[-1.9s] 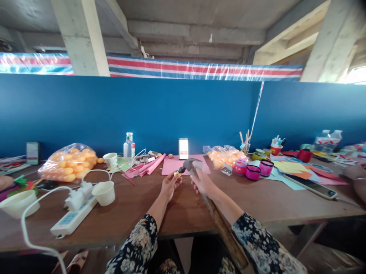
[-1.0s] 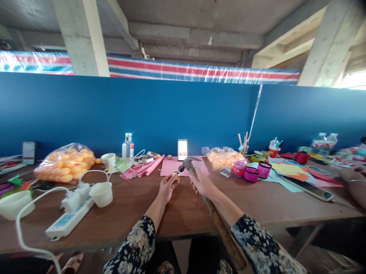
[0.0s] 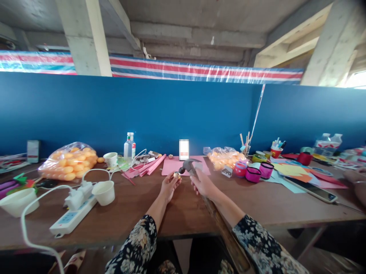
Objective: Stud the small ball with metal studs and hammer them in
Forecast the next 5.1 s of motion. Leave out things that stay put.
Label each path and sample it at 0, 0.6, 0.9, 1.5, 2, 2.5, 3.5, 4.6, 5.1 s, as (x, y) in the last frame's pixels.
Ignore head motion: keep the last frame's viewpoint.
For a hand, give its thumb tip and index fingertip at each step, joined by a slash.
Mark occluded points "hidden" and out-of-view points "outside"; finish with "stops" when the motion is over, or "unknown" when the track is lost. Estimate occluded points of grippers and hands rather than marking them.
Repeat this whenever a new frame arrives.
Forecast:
claw hammer with wooden handle: (211, 207) (211, 207) (210, 208) (210, 209) (210, 209) (209, 210) (208, 209) (235, 208) (245, 204)
right hand: (191, 176)/(191, 176) (193, 176)/(192, 176) (191, 177)/(191, 177) (191, 177)/(190, 177) (190, 179)/(190, 178) (190, 179)/(190, 179) (191, 178)/(191, 178) (208, 182)/(208, 177) (220, 187)/(220, 181)

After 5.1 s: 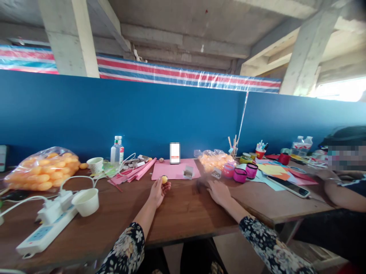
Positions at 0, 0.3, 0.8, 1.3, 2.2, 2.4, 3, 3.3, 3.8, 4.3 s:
right hand: (209, 189)/(210, 183) (206, 184)/(207, 179) (184, 174)/(186, 172) unknown

